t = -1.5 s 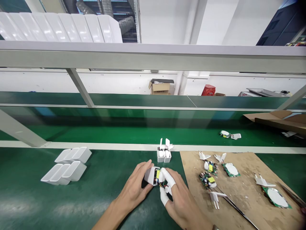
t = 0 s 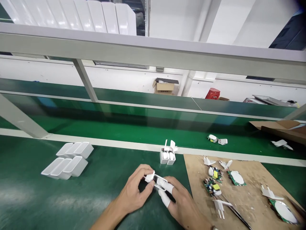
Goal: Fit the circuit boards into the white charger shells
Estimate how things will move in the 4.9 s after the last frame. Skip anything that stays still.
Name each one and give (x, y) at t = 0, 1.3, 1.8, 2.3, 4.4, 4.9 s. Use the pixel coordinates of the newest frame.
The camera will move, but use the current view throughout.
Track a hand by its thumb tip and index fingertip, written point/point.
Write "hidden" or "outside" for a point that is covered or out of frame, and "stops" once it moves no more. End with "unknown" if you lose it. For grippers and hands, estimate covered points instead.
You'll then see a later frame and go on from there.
white charger shell: (159, 184) (151, 184) (156, 160) stops
circuit board with plug cap: (156, 180) (154, 171) (157, 153) stops
circuit board with plug cap: (282, 144) (282, 144) (282, 144) (282, 144) (282, 144) (227, 136)
circuit board with plug cap: (216, 139) (216, 139) (216, 139) (216, 139) (234, 174) (229, 177)
left hand: (151, 181)/(154, 176) (154, 185)/(151, 160) (158, 167)/(152, 142) (92, 148)/(90, 153) unknown

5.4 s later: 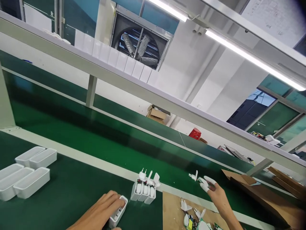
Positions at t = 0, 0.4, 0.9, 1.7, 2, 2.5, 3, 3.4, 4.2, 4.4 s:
white charger shell: (118, 211) (123, 217) (120, 220) (122, 217) (123, 215) (127, 221) stops
circuit board with plug cap: (199, 180) outside outside (153, 223) (158, 224) outside outside outside stops
left hand: (112, 228)/(123, 202) outside/(128, 213) outside/(129, 195) outside/(127, 192) (116, 229)/(127, 194) (118, 227)/(133, 195) (120, 227)/(133, 195) (120, 226)/(134, 196) (122, 227)/(134, 196) (123, 228)/(134, 197)
right hand: (200, 180)/(202, 178) outside/(157, 209) outside/(139, 219) outside/(148, 217) outside/(149, 212) outside/(148, 214) outside/(150, 216) outside/(148, 216) outside/(148, 214) outside/(147, 215)

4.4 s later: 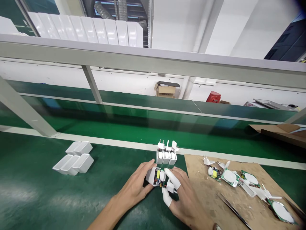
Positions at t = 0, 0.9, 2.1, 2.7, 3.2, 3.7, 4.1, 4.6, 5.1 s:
white charger shell: (153, 176) (154, 176) (158, 177) (158, 178) (160, 178) (159, 183) (160, 183) (158, 184) (157, 183)
circuit board with plug cap: (161, 178) (162, 177) (159, 172) (157, 176) (157, 176) (156, 181) (157, 182) (156, 182) (155, 181)
left hand: (152, 181)/(154, 161) (152, 180)/(155, 160) (156, 186)/(148, 155) (149, 178)/(156, 168) (149, 174)/(153, 163) (149, 171)/(154, 166) (152, 175)/(156, 173) (151, 168)/(154, 175) (149, 167)/(152, 175)
right hand: (170, 186)/(166, 170) (172, 187)/(167, 170) (167, 185)/(160, 178) (164, 185)/(160, 181) (167, 185)/(158, 178) (166, 189)/(158, 175) (165, 190)/(159, 179) (162, 189)/(159, 178) (162, 189)/(158, 179)

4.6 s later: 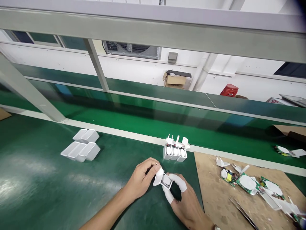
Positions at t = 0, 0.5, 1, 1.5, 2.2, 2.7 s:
white charger shell: (165, 181) (165, 181) (167, 180) (167, 181) (168, 185) (150, 156)
circuit board with plug cap: (163, 179) (163, 178) (164, 177) (165, 177) (155, 161) (150, 152)
left hand: (159, 165)/(161, 172) (157, 163)/(159, 172) (159, 164)/(161, 170) (158, 164)/(160, 172) (171, 191)/(171, 170) (155, 161)/(148, 142)
right hand: (169, 186)/(166, 175) (169, 187)/(166, 176) (172, 187)/(167, 178) (170, 187)/(168, 182) (175, 182)/(165, 180) (188, 166)/(191, 155)

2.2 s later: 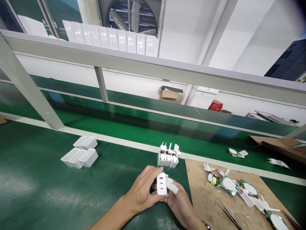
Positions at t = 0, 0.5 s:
white charger shell: (162, 184) (146, 162)
circuit board with plug cap: (151, 166) (146, 158)
left hand: (164, 190)/(164, 169) (151, 166)/(145, 149)
right hand: (168, 181)/(159, 181) (179, 170)/(182, 161)

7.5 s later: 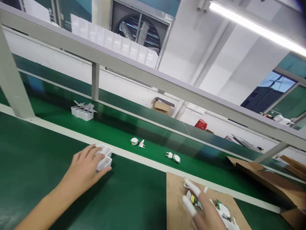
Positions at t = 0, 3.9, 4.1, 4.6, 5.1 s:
white charger shell: (104, 164) (129, 178) (126, 182) (129, 184) (130, 187)
circuit board with plug cap: (174, 157) (153, 192) (149, 193) (151, 192) (146, 184)
left hand: (108, 165)/(104, 158) (128, 190)/(130, 180) (127, 190)/(129, 184) (122, 201)/(133, 170) (126, 197)/(136, 172)

